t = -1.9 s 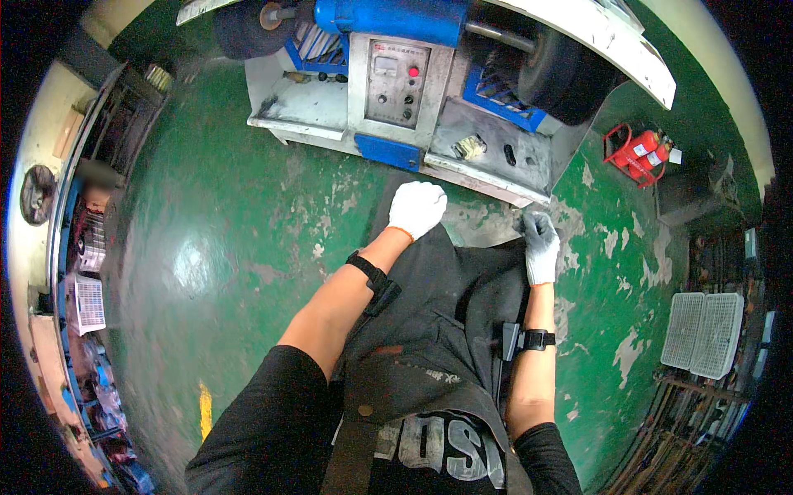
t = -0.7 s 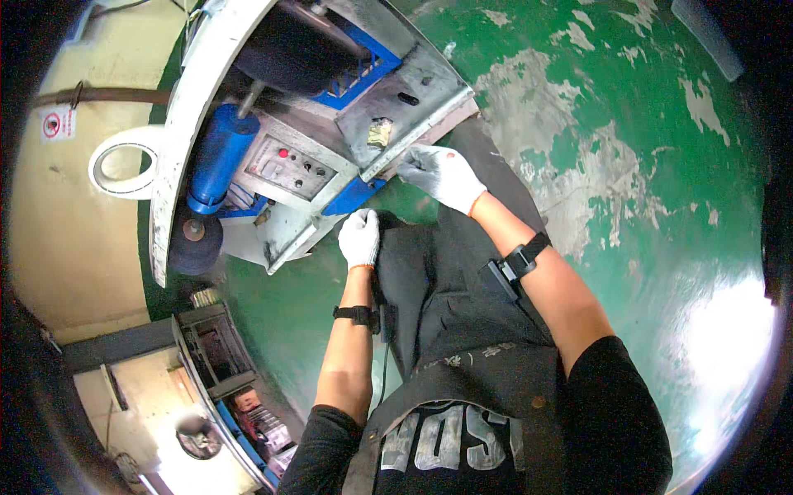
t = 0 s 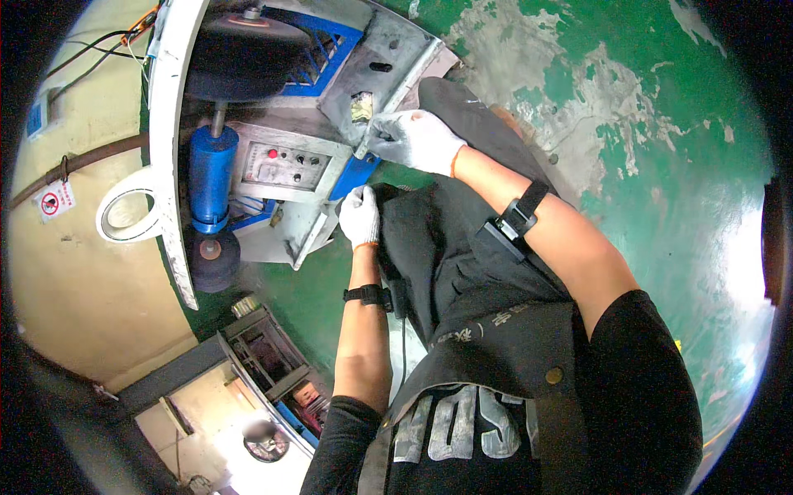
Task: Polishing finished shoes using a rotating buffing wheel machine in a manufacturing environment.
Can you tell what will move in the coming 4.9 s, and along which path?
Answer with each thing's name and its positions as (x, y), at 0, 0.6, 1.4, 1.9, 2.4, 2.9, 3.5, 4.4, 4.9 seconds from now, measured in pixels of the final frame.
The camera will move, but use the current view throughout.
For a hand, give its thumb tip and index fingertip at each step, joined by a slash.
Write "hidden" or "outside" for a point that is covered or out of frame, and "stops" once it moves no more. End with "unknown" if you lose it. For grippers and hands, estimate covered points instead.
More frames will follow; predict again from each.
left hand: (366, 188)/(366, 190) (361, 202)/(360, 198) (355, 201)/(355, 200) (355, 204)/(358, 204) (354, 211)/(356, 214) (360, 207)/(362, 208) (362, 209)/(362, 211) (391, 160)/(386, 161) (398, 148)/(391, 149)
right hand: (374, 144)/(377, 139) (377, 154)/(381, 149) (391, 129)/(375, 110) (407, 149)/(382, 136) (423, 85)/(407, 91) (430, 69)/(415, 74) (384, 122)/(380, 123) (404, 106)/(402, 110) (654, 250)/(658, 239)

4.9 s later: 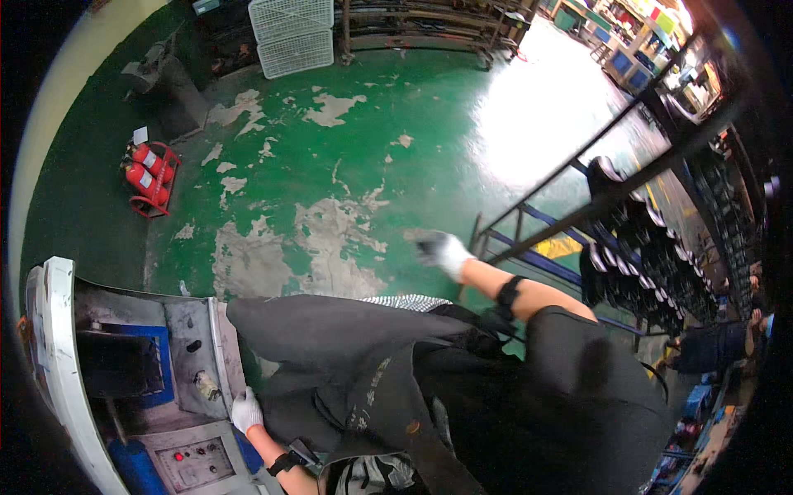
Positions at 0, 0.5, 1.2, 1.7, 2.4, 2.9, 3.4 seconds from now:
blue metal shoe rack: (632, 235) (632, 235) (632, 235) (632, 235) (437, 50) (447, 94) (345, 66)
left hand: (246, 388)/(245, 395) (244, 390)/(244, 395) (246, 393)/(246, 400) (207, 336)/(215, 340) (248, 143)/(254, 146) (254, 110)/(266, 109) (270, 113)/(283, 107)
right hand: (415, 254)/(411, 248) (504, 277)/(500, 279) (489, 232)/(482, 233) (507, 128)/(494, 129) (490, 120)/(484, 121) (499, 123)/(499, 129) (499, 131)/(505, 128)

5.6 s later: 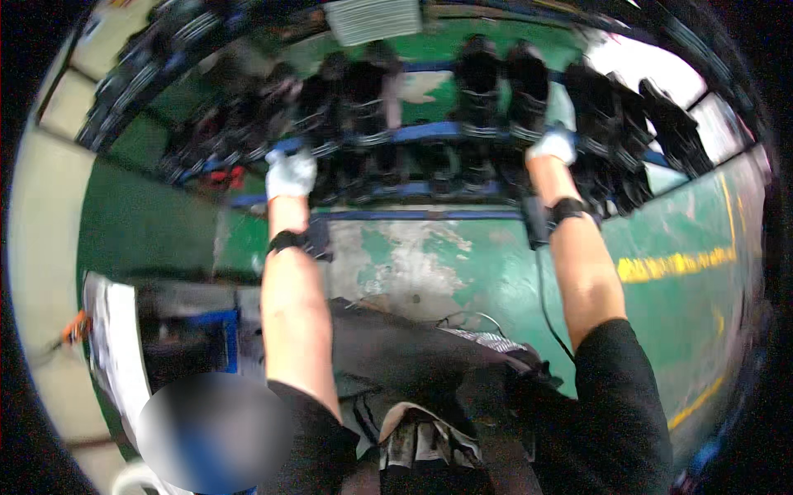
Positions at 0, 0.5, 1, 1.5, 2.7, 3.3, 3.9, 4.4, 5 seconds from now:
blue metal shoe rack: (415, 130) (451, 132) (432, 97) (415, 74) stops
black leather shoe: hidden hidden (157, 120) (157, 120) (164, 120) (209, 286) (359, 262) (338, 287) (326, 309)
left hand: (321, 156)/(327, 157) (330, 161)/(343, 150) (346, 230)/(355, 234) (366, 366)/(363, 365) (321, 385)/(317, 385) (318, 407)/(316, 406) (321, 407)/(318, 406) (319, 408)/(317, 406) (326, 403)/(324, 400)
right hand: (563, 163)/(564, 161) (593, 135)/(583, 144) (601, 135)/(588, 134) (507, 171)/(496, 174) (138, 141)/(143, 123) (190, 291)/(197, 271) (361, 296)/(362, 283) (347, 317)/(347, 308) (343, 333)/(334, 327)

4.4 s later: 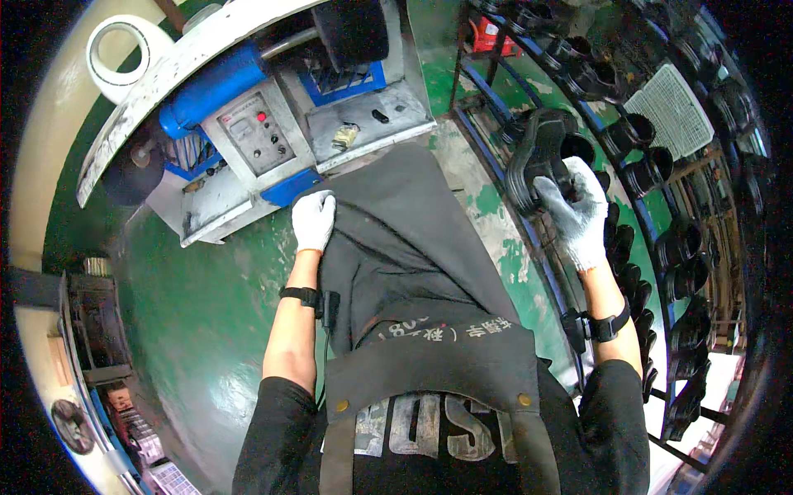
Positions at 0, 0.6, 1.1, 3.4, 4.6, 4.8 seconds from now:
black leather shoe: (540, 158) (517, 155) (496, 148) (375, 118) (367, 121) (367, 130)
left hand: (331, 198)/(329, 194) (346, 201)/(345, 197) (357, 195)/(356, 192) (340, 102)/(370, 94) (323, 100)/(346, 100) (320, 98)/(342, 104)
right hand: (538, 181)/(546, 178) (525, 184)/(531, 174) (506, 185)/(511, 164) (387, 90)/(372, 82) (383, 92)/(384, 95) (380, 96)/(380, 95)

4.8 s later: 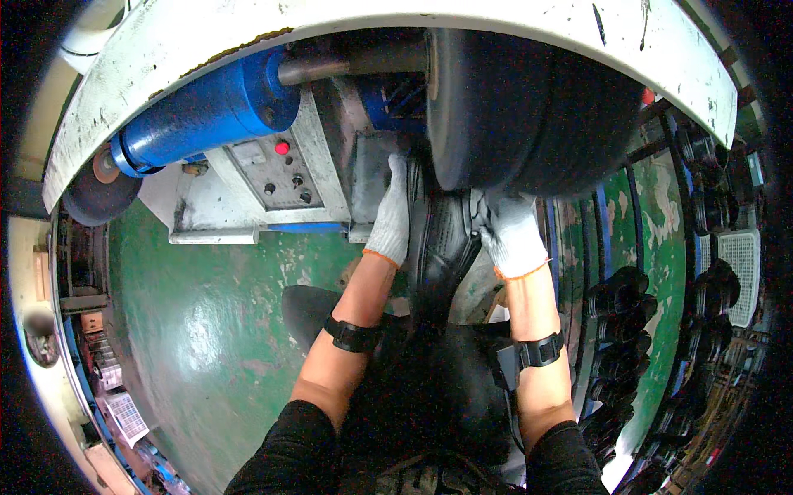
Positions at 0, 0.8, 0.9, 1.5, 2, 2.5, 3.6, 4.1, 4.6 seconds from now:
black leather shoe: (441, 235) (463, 213) (459, 213) (413, 177) (468, 231) (522, 241) (511, 282) (719, 420) hidden
left hand: (388, 157)/(419, 165) (456, 199)/(450, 181) (452, 184)/(442, 157) (362, 150)/(396, 124) (412, 146)/(446, 140) (467, 168)/(498, 158) (466, 222)/(520, 229) (519, 274)/(544, 277) (513, 253)/(532, 254)
right hand: (483, 202)/(483, 198) (515, 182)/(504, 165) (509, 212)/(505, 192) (462, 195)/(461, 182) (501, 209)/(497, 199) (543, 243)/(550, 226) (469, 359)/(490, 330) (638, 422)/(654, 424) unknown

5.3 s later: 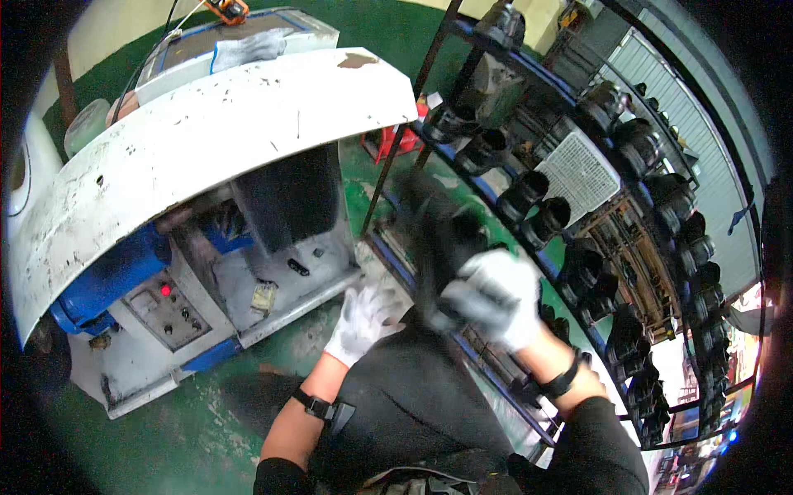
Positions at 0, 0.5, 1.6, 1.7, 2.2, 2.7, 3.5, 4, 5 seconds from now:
black leather shoe: (436, 241) (343, 311) (294, 277) (287, 276) (303, 289) (296, 293) (304, 271) (246, 255) (357, 265)
left hand: (350, 290)/(380, 284) (305, 291)/(332, 277) (240, 248)/(258, 238) (241, 250)/(258, 239) (254, 252)/(273, 250) (270, 258)/(280, 249) (263, 250)/(275, 232) (208, 262)/(222, 236) (307, 251)/(306, 227)
right hand: (445, 294)/(474, 295) (373, 307)/(362, 308) (310, 253)/(311, 250) (310, 255)/(310, 253) (322, 251)/(316, 247) (316, 247)/(306, 230) (346, 250)/(336, 233) (287, 275)/(281, 247) (374, 190)/(383, 215)

